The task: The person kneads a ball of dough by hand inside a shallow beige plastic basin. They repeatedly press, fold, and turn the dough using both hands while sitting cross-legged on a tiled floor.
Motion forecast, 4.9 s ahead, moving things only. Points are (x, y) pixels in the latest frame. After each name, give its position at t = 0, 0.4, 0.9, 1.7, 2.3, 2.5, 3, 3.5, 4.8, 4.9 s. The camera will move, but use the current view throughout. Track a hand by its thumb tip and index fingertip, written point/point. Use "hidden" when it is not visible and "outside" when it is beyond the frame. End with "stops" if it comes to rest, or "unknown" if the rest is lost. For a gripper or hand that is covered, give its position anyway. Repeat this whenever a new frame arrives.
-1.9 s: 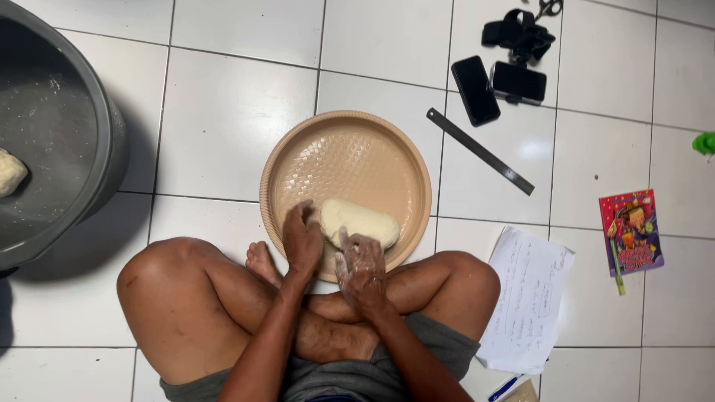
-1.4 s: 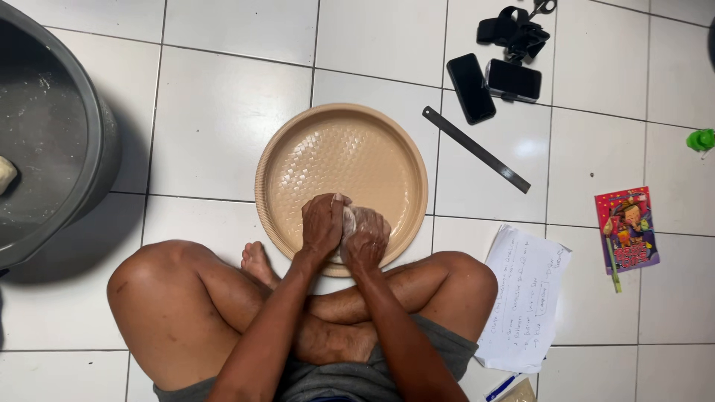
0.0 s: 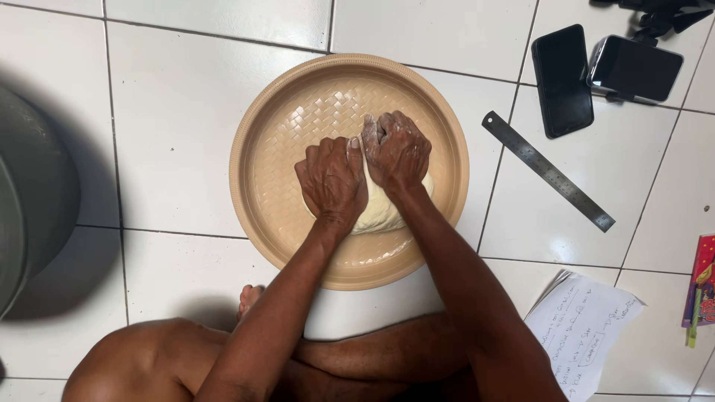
pale dough ball: (370, 195) (380, 199) (380, 235) (376, 290) (360, 274) (358, 263) (359, 244) (360, 226) (365, 178) (368, 180)
left hand: (354, 143)/(350, 157) (400, 240)/(341, 199) (400, 266)/(344, 235) (379, 252)/(376, 256) (353, 261)/(357, 244) (352, 249)/(353, 232) (350, 207)/(347, 205) (349, 175)/(336, 150) (336, 113)/(327, 102) (329, 121)/(328, 115)
right hand: (365, 117)/(381, 141) (330, 139)/(346, 144) (368, 206)/(388, 201) (417, 346)/(415, 323) (365, 270)/(366, 251) (365, 251)/(366, 237) (366, 204)/(372, 205) (368, 175)/(373, 171) (361, 98)/(373, 118) (353, 97)/(368, 117)

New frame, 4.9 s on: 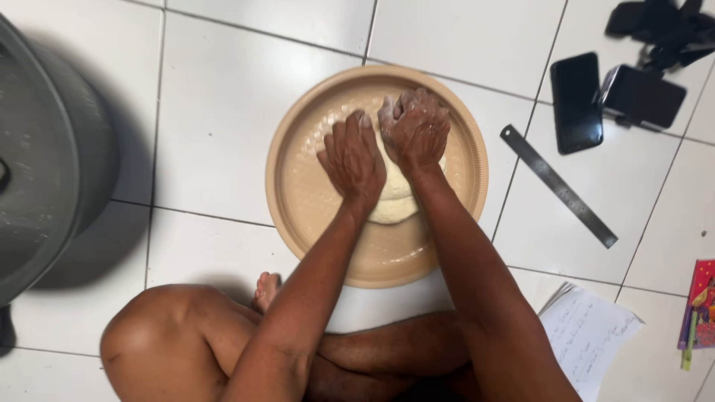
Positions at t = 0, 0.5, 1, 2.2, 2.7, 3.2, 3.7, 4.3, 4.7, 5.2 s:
pale dough ball: (394, 179) (407, 205) (401, 270) (392, 220) (394, 234) (370, 275) (365, 283) (371, 253) (382, 256) (370, 267)
shallow beige plastic basin: (377, 176) (399, 216) (402, 217) (386, 195) (386, 195) (369, 212) (367, 223) stops
left hand: (365, 120)/(362, 116) (417, 248)/(368, 212) (341, 251)/(336, 228) (391, 164)/(381, 181) (379, 238)/(337, 221) (369, 303)/(336, 245) (362, 265)/(366, 255) (361, 215)/(355, 225) (353, 234)/(343, 230) (363, 265)/(347, 234)
right hand: (387, 101)/(399, 120) (403, 146)/(420, 157) (374, 309)/(381, 285) (411, 165)/(412, 177) (427, 160)/(429, 159) (360, 330)/(363, 303) (383, 259)/(388, 259) (387, 211)/(392, 223) (423, 211)/(418, 189) (360, 314)/(377, 285)

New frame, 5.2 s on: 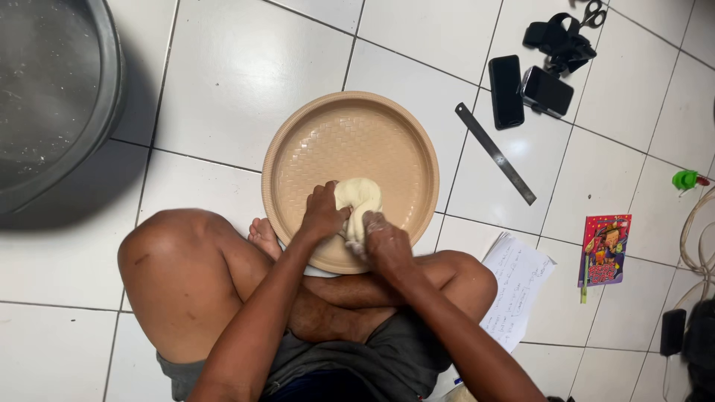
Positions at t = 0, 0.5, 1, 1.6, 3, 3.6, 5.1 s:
pale dough ball: (357, 208) (350, 188) (349, 201) (355, 234) (381, 172) (369, 180) (358, 209)
left hand: (350, 209)/(336, 184) (334, 169)/(329, 161) (349, 202)/(337, 170) (349, 252)/(338, 196) (347, 244)/(330, 205) (356, 171)/(346, 146) (349, 211)/(328, 166)
right hand: (352, 244)/(365, 220) (334, 215)/(345, 213) (358, 222)/(348, 224) (351, 240)/(362, 206) (368, 171)/(400, 154) (373, 192)/(385, 157) (358, 230)/(375, 200)

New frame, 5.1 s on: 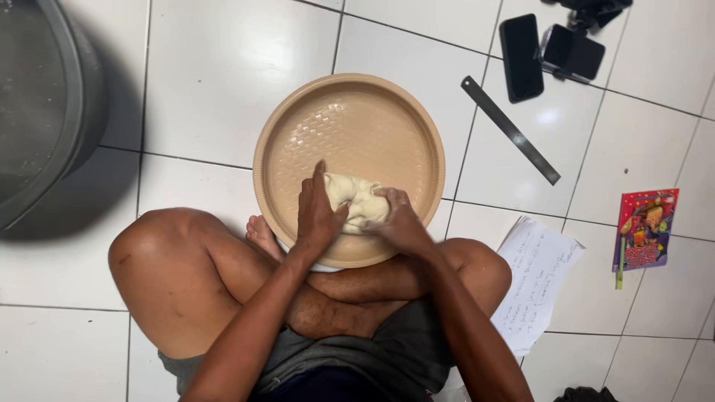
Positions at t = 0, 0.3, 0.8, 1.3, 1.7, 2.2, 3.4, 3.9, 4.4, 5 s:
pale dough ball: (355, 204) (365, 216) (360, 218) (342, 215) (350, 209) (342, 191) (345, 176) (346, 182) (346, 170) (359, 164)
left hand: (346, 207)/(320, 161) (340, 234)/(340, 184) (344, 219)/(327, 193) (339, 223)/(334, 189) (352, 215)/(325, 186) (332, 181)/(309, 164) (334, 134)/(329, 149) (341, 157)/(330, 158) (338, 120)/(332, 137) (348, 180)/(309, 157)
right hand: (356, 226)/(375, 193) (343, 213)/(379, 205) (371, 227)/(374, 206) (344, 213)/(373, 204) (372, 205)/(376, 205) (345, 216)/(344, 186) (350, 137)/(353, 153) (362, 167)/(367, 164) (367, 130)/(368, 143) (384, 91)/(378, 106)

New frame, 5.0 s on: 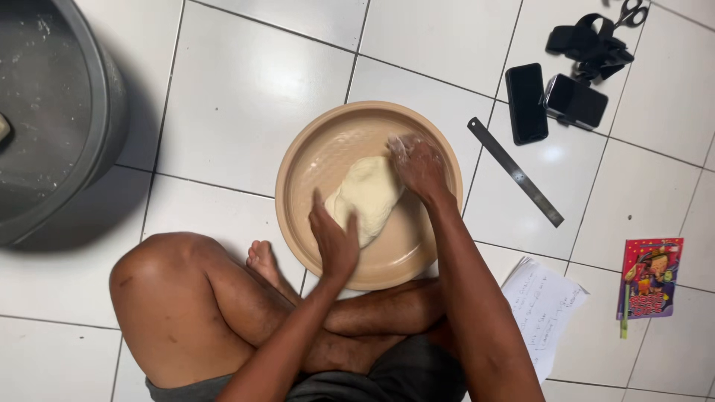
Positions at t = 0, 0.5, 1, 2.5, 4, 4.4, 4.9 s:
pale dough ball: (364, 199) (352, 227) (369, 249) (376, 199) (385, 157) (398, 166) (381, 210)
shallow beige plastic basin: (369, 195) (371, 198) (366, 183) (366, 183) (366, 183) (381, 177) (387, 195)
left hand: (353, 214)/(316, 189) (345, 269)/(349, 235) (370, 227)/(369, 218) (371, 150)/(360, 128) (386, 114)/(374, 125) (409, 192)/(375, 129) (381, 252)/(356, 193)
right hand: (393, 131)/(386, 143) (351, 241)/(356, 224) (371, 225)/(376, 221) (389, 154)/(393, 171) (398, 145)/(409, 131) (397, 123)/(395, 127) (380, 207)/(395, 202)

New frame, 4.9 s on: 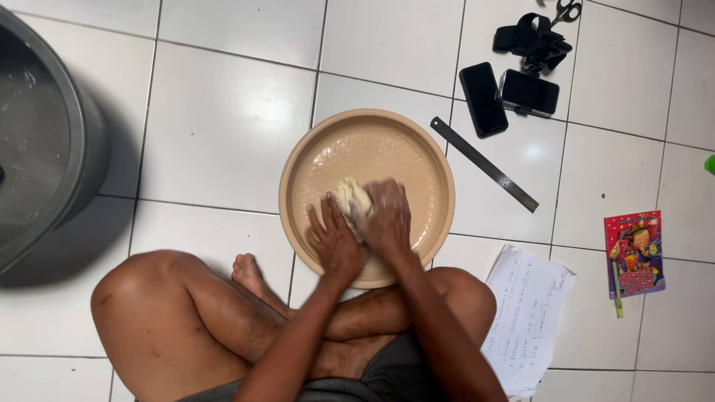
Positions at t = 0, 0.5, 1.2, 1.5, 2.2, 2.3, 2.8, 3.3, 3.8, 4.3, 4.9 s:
pale dough ball: (354, 207) (357, 244) (334, 234) (331, 222) (331, 188) (332, 186) (338, 178) (332, 169) (336, 158) (359, 200) (351, 241)
shallow beige plastic basin: (366, 198) (335, 169) (335, 169) (335, 169) (335, 169) (335, 169) (335, 169) (335, 169) (339, 148) (354, 193) (344, 209)
left hand: (361, 249)/(329, 194) (353, 207)/(352, 215) (325, 218)/(322, 206) (324, 195)/(319, 189) (323, 150)/(317, 164) (316, 143)/(316, 163) (322, 149)/(317, 155) (323, 124)/(318, 137) (324, 106)/(320, 127) (379, 251)/(363, 214) (347, 286)/(363, 268)
right hand: (351, 203)/(365, 196) (375, 240)/(382, 227) (340, 220)/(344, 212) (340, 194)/(347, 197) (334, 172)/(346, 158) (337, 163)/(348, 161) (345, 131)/(354, 147) (338, 149)/(352, 136) (344, 119)/(357, 132) (360, 135)/(370, 147) (359, 253)/(365, 257)

